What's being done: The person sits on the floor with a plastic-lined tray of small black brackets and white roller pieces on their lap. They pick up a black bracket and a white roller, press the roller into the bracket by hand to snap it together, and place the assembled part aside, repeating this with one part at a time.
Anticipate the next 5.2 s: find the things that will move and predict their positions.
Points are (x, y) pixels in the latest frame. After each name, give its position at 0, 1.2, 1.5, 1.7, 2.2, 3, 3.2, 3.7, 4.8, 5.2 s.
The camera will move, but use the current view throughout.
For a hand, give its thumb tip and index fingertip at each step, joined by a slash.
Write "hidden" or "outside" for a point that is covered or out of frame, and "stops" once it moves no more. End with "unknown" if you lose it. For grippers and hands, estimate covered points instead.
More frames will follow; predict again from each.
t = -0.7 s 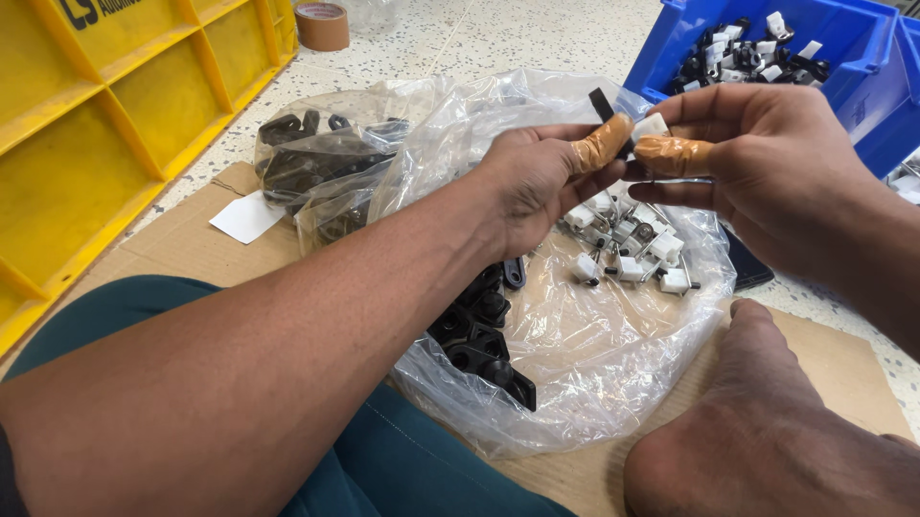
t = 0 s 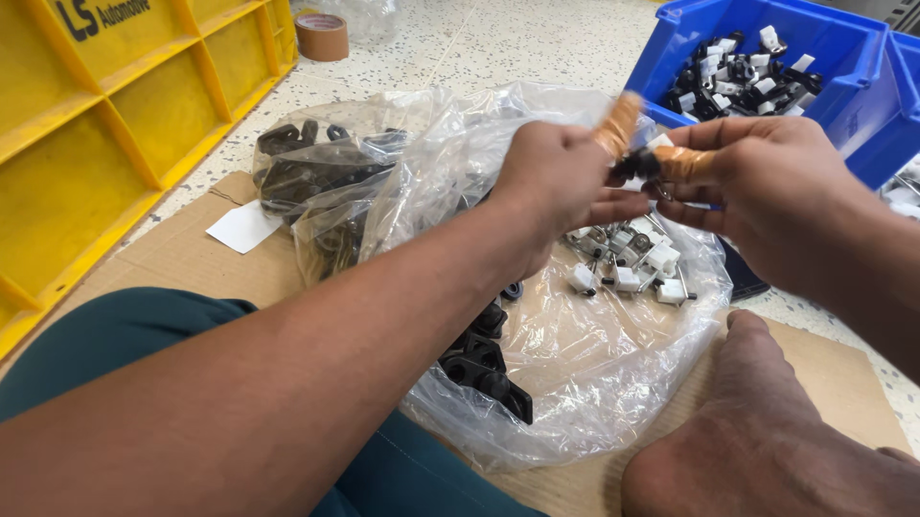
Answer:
black plastic bracket: (637, 165) (624, 182) (639, 175) (634, 173) (663, 174) (607, 156) (608, 134) (631, 181) (591, 126) (764, 12)
white roller with metal pin: (660, 145) (633, 155) (635, 151) (634, 148) (680, 146) (630, 138) (631, 126) (598, 139) (612, 126) (770, 34)
left hand: (615, 153)/(621, 150) (606, 156)/(623, 164) (615, 146)/(635, 156) (621, 137)/(637, 148) (656, 125)/(661, 141) (618, 114)/(619, 152) (624, 142)/(618, 149) (610, 161)/(626, 168) (626, 157)/(629, 122) (556, 197)/(564, 170)
right hand: (685, 158)/(664, 152) (671, 131)/(641, 139) (666, 113)/(636, 131) (660, 129)/(632, 126) (681, 99)/(640, 116) (655, 117)/(627, 140) (663, 150)/(637, 155) (639, 141)/(622, 151) (695, 109)/(655, 137) (724, 98)/(684, 102)

